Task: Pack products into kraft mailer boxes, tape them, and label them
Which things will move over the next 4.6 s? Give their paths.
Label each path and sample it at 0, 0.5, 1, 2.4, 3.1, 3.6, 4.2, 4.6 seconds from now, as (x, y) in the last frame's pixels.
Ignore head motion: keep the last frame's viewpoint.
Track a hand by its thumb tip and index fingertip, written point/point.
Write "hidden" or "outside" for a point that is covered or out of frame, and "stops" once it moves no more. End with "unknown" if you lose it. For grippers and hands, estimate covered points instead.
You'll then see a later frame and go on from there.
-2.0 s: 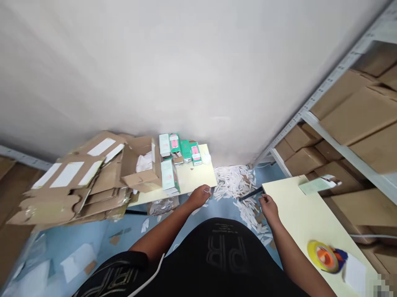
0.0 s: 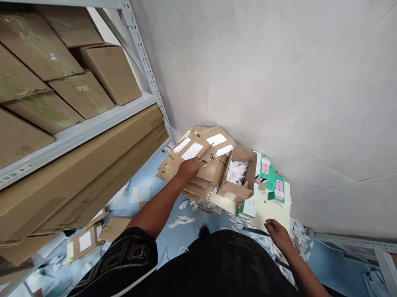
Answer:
kraft mailer box with white labels: (184, 155) (192, 152) (242, 161) outside outside outside outside outside
left hand: (198, 163)/(198, 164) (198, 152)/(199, 156) (216, 143)/(217, 140) outside outside outside outside outside
right hand: (265, 223)/(265, 224) (260, 227)/(260, 228) (267, 216)/(264, 208) outside unknown

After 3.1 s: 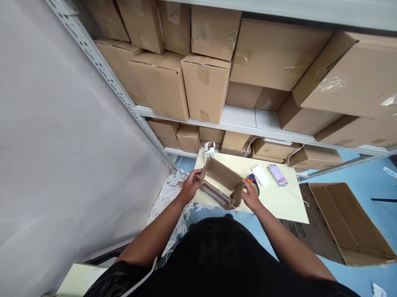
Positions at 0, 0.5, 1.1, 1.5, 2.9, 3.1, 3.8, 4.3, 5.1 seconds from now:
kraft mailer box with white labels: (221, 184) (226, 181) (230, 179) (228, 182) (226, 188) (227, 189) (225, 190) stops
blue and orange tape dispenser: (252, 184) (252, 184) (252, 184) (252, 184) (249, 186) (250, 186) (231, 182) (226, 185) (229, 189)
left hand: (202, 181)/(202, 172) (222, 169)/(212, 160) (217, 182)/(220, 170) (216, 192)/(218, 181) (217, 187)/(219, 187) (220, 188)/(222, 188) (218, 173)/(222, 180) (212, 181)/(215, 184) (215, 190)/(213, 175)

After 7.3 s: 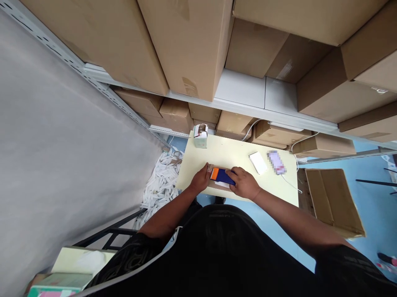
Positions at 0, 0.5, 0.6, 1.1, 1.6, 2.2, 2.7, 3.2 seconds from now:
kraft mailer box with white labels: (219, 181) (222, 179) (223, 179) (223, 177) (223, 175) (223, 172) (223, 178) (228, 173)
blue and orange tape dispenser: (223, 176) (231, 175) (234, 176) (268, 183) (257, 192) (254, 186) (260, 188) (260, 188)
left hand: (210, 170)/(208, 162) (210, 168)/(208, 162) (210, 168)/(209, 161) (206, 168)/(204, 161) (207, 167)/(205, 161) (204, 173)/(202, 163) (206, 180)/(204, 176) (209, 174)/(208, 170)
right hand: (231, 184)/(224, 172) (239, 184)/(231, 170) (242, 184)/(234, 170) (278, 192)/(268, 178) (260, 189)/(255, 183) (259, 186)/(259, 182) (239, 180)/(238, 179) (247, 176)/(244, 173)

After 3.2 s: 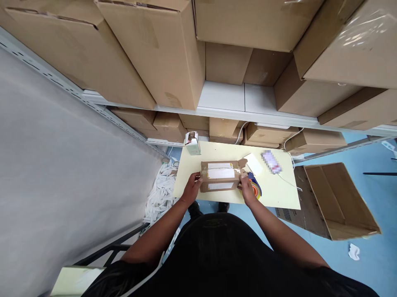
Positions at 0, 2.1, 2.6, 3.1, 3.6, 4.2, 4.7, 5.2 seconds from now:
kraft mailer box with white labels: (221, 176) (220, 174) (221, 175) (220, 177) (221, 179) (208, 199) (156, 286) outside
left hand: (202, 179)/(202, 175) (210, 187)/(204, 164) (205, 183)/(203, 164) (207, 180)/(204, 165) (208, 182)/(198, 169) (187, 218)/(184, 206) outside unknown

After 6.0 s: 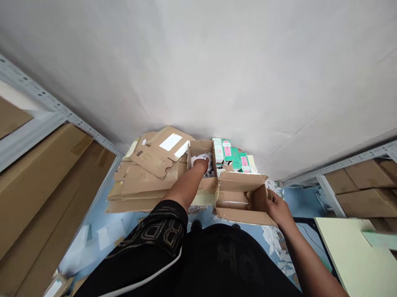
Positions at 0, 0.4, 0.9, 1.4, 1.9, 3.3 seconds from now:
kraft mailer box with white labels: (243, 198) (240, 199) (237, 197) (278, 215) (380, 284) outside
green and white product carton: (381, 240) (381, 240) (381, 240) (381, 240) (381, 240) (387, 232)
crumpled white packing paper: (200, 159) (202, 165) (227, 184) (259, 207) (317, 248) outside
left hand: (211, 173)/(209, 161) (207, 163)/(207, 160) (219, 189)/(221, 183) (243, 195)/(246, 191) (332, 247)/(325, 231) outside
right hand: (266, 200)/(263, 189) (265, 205)/(265, 194) (263, 202)/(263, 189) (298, 234)/(297, 219) outside/(365, 284) outside

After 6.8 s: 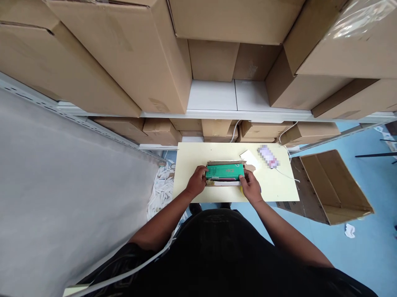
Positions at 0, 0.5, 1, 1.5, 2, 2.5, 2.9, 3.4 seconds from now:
kraft mailer box with white labels: (226, 181) (227, 182) (224, 184) (235, 188) (218, 251) outside outside outside
green and white product carton: (225, 172) (225, 175) (225, 181) (230, 182) (213, 218) outside outside outside
crumpled white packing paper: hidden hidden (221, 173) (224, 173) (198, 214) outside outside outside
left hand: (203, 179)/(209, 171) (206, 181)/(212, 176) (213, 188)/(212, 179) (217, 190)/(213, 178) (198, 248)/(193, 233) outside outside outside
right hand: (241, 176)/(242, 170) (240, 178)/(239, 176) (240, 181)/(242, 177) (244, 176)/(245, 177) (225, 196)/(227, 196) outside outside outside

